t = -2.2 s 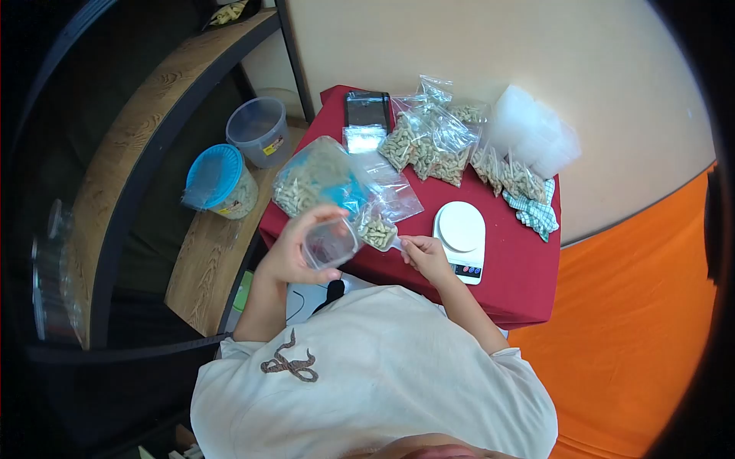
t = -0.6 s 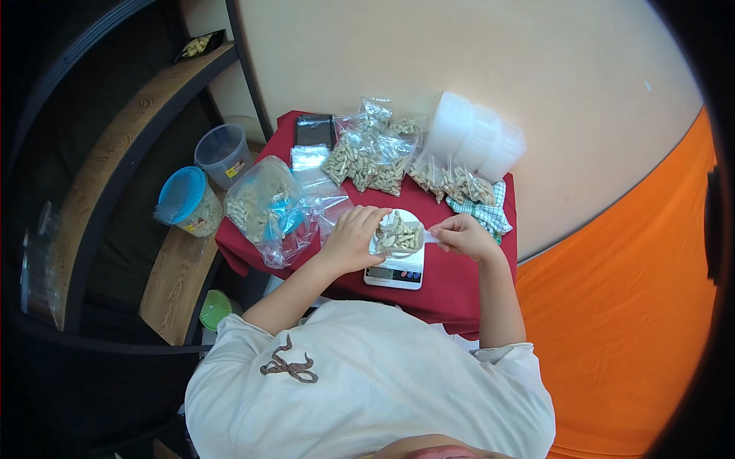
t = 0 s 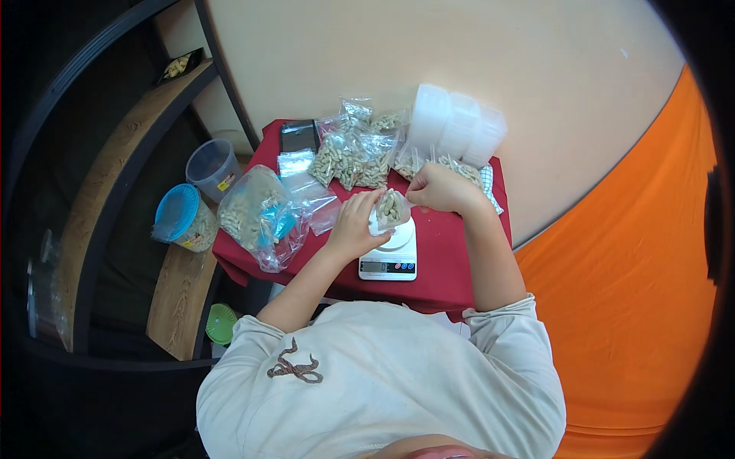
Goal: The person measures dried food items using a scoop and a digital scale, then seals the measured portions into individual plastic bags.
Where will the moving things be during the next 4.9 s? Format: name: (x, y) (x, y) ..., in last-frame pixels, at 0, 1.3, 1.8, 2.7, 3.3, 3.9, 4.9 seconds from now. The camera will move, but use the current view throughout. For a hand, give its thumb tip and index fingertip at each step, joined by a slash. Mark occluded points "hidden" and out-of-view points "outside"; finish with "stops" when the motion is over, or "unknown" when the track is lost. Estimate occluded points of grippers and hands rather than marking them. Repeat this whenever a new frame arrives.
translucent plastic scoop: (395, 208) (301, 237) (277, 220) (268, 215) (257, 210) (255, 206) (288, 201)
small clear zip bag: (381, 221) (200, 228) (190, 234) (204, 219) (207, 221) (197, 225) (188, 203)
large clear bag of dried food sticks: (262, 217) (262, 217) (266, 217) (278, 221) (279, 220) (274, 217) (277, 211)
left hand: (388, 232)/(383, 191) (170, 229)/(186, 178) (183, 224)/(196, 203) (199, 210)/(227, 199) (198, 212)/(228, 201) (192, 220)/(215, 204) (186, 215)/(201, 178)
right hand: (412, 199)/(418, 203) (325, 239)/(322, 236) (276, 226)/(276, 217) (271, 221)/(278, 220) (265, 212)/(265, 219) (270, 207)/(267, 215) (312, 201)/(310, 209)

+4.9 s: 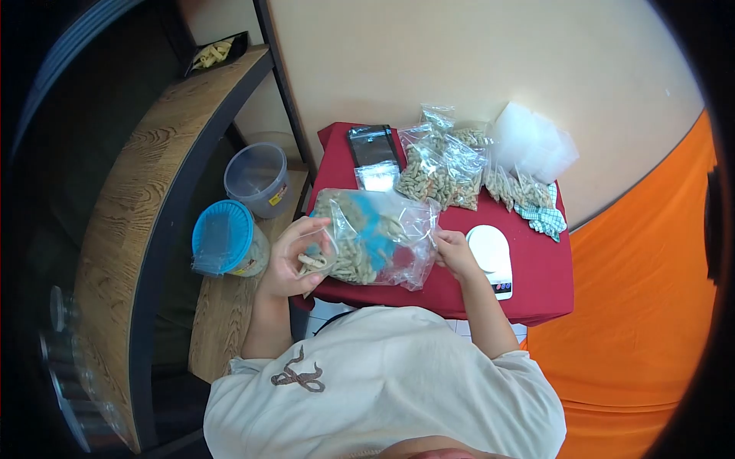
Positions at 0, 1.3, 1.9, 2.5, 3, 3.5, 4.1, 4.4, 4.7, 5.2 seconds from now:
translucent plastic scoop: (400, 231) (484, 225) (381, 231) (358, 229) (358, 232) (390, 233) (461, 263) (510, 253) (503, 253) (471, 250)
small clear zip bag: (312, 259) (313, 260) (284, 241) (300, 235) (295, 234) (272, 249) (354, 259) (430, 269) (462, 264) (410, 252)
large clear bag of dried food sticks: (371, 238) (377, 245) (352, 232) (350, 228) (354, 231) (363, 238) stops
left hand: (317, 279)/(323, 221) (303, 246)/(286, 202) (257, 217)/(286, 195) (287, 209)/(320, 198) (278, 209)/(312, 197) (247, 246)/(258, 202) (326, 268)/(332, 202) (444, 282)/(449, 227) (469, 276)/(479, 227) (425, 264)/(420, 216)
right hand: (431, 233)/(425, 239) (513, 228)/(505, 229) (399, 242)/(393, 233) (370, 230)/(369, 233) (375, 231)/(370, 231) (424, 243)/(424, 255) (489, 266)/(481, 269) (538, 254)/(530, 257) (536, 243)/(529, 250) (502, 263)/(496, 251)

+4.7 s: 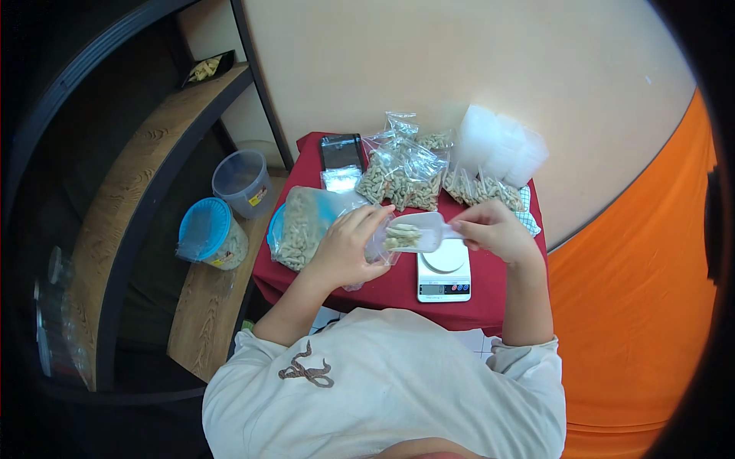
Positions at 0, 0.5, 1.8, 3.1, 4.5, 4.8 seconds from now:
translucent plastic scoop: (418, 233) (366, 221) (353, 273) stops
small clear zip bag: (378, 244) (331, 232) (372, 236) (456, 236) stops
left hand: (388, 258)/(393, 208) (347, 244)/(341, 199) (363, 251)/(403, 214) (425, 257)/(415, 231) (416, 265)/(410, 246) (416, 297)/(419, 274)
right hand: (455, 224)/(452, 232) (401, 236)/(390, 222) (355, 282)/(363, 226) (474, 226)/(465, 221) (503, 239)/(496, 228) (470, 251)/(468, 246)

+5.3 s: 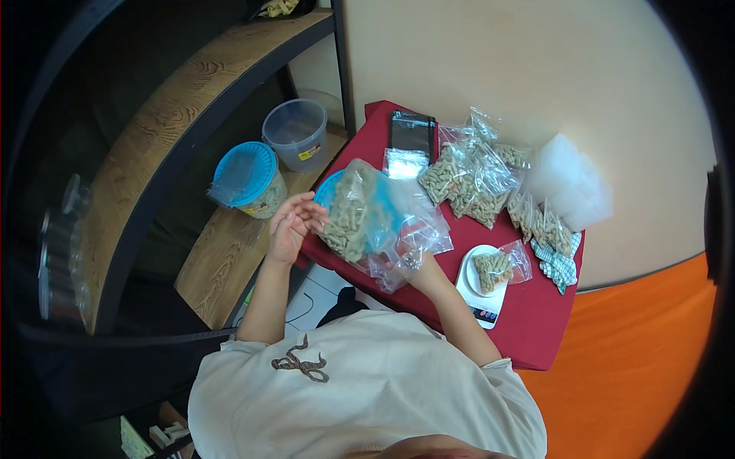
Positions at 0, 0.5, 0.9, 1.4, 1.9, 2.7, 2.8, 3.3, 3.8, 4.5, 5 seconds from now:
translucent plastic scoop: (395, 256) (410, 232) (367, 213) (369, 217) (401, 251) (565, 289) (565, 294) (561, 314) (546, 294) (568, 280) (567, 310)
small clear zip bag: (500, 267) (500, 267) (500, 267) (500, 267) (500, 267) (500, 267) (500, 267) (517, 262) (507, 276) (512, 262) (516, 275)
left hand: (287, 215)/(310, 193) (330, 187)/(337, 167) (334, 188)/(347, 167) (332, 186)/(345, 166) (332, 189)/(341, 164) (477, 250)/(496, 232) (512, 274)/(526, 257) (527, 285)/(518, 238) (514, 296)/(529, 256) (521, 278)/(528, 242) (526, 300)/(532, 247)
right hand: (389, 264)/(391, 253) (399, 234)/(401, 225) (367, 216)/(369, 221) (378, 220)/(374, 224) (423, 264)/(415, 267) (574, 310)/(565, 309) (576, 313)/(568, 312) (571, 335)/(563, 334) (561, 305)/(554, 311) (578, 306)/(575, 301) (573, 330)/(568, 327)

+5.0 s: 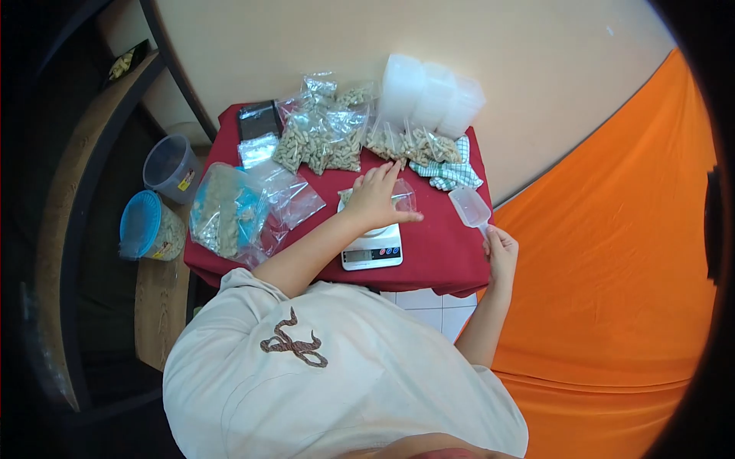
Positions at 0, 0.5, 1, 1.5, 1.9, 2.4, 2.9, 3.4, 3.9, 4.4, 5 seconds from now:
translucent plastic scoop: (472, 210) (436, 195) (272, 242) (400, 185) (312, 239) (264, 239) (263, 210) (288, 195) (424, 156) (455, 211) (455, 211)
small clear zip bag: (393, 200) (375, 203) (375, 203) (375, 203) (375, 203) (375, 203) (375, 203) (375, 203) (375, 203) (375, 203) (366, 190)
large clear bag of dried food sticks: (232, 215) (232, 215) (232, 215) (232, 215) (232, 215) (235, 211) (243, 200) (258, 195) (261, 193) (254, 189) (254, 195)
left hand: (413, 218)/(393, 164) (221, 199)/(197, 160) (176, 216)/(165, 197) (217, 197)/(206, 172) (233, 203)/(230, 179) (251, 249)/(236, 230) (225, 210)/(223, 201) (203, 203)/(202, 188) (224, 193)/(221, 180) (223, 184)/(239, 170) (223, 192)/(239, 175)
right hand: (488, 227)/(481, 226) (462, 209)/(453, 210) (297, 245)/(291, 241) (412, 218)/(400, 212) (338, 252)/(331, 251) (282, 251)/(276, 237) (278, 212)/(283, 215) (308, 195)/(307, 176) (444, 193)/(438, 185) (424, 219)/(439, 205) (384, 183)/(389, 184)

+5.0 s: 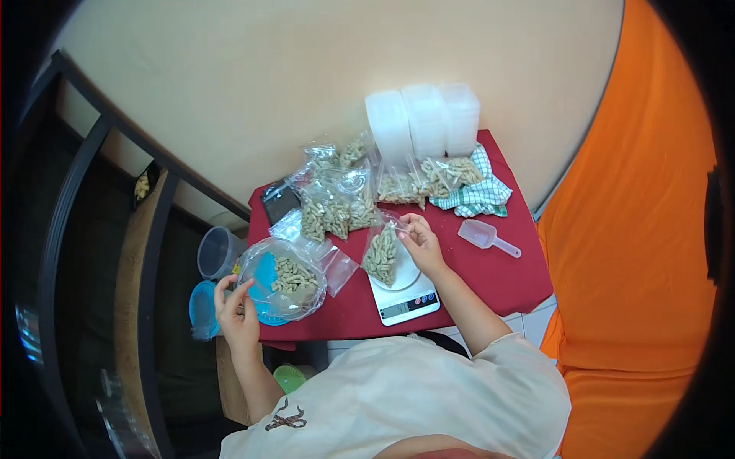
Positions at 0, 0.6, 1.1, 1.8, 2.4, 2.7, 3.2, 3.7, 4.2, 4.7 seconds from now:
small clear zip bag: (382, 249) (444, 232) (414, 269) (431, 254) (276, 279) (275, 282) (288, 282) (350, 278) (353, 275) (360, 274)
large clear bag of dried food sticks: (284, 279) (289, 275) (288, 273) (290, 275) (296, 267) (294, 268) (296, 268) (300, 270) (299, 271) (293, 269)
left hand: (244, 295)/(250, 281) (244, 297)/(249, 283) (242, 294)/(246, 279) (239, 301)/(242, 286) (230, 302)/(231, 286) (230, 303)/(230, 287) (228, 301)/(230, 285) (230, 293)/(233, 278) stops
right hand: (397, 237)/(404, 236) (437, 247)/(446, 258) (415, 286)/(411, 255) (416, 261)/(427, 221) (289, 301)/(259, 258) (288, 300)/(261, 259) (292, 300)/(275, 261) (345, 278)/(366, 224) (359, 285)/(337, 250) (374, 283)/(377, 233)

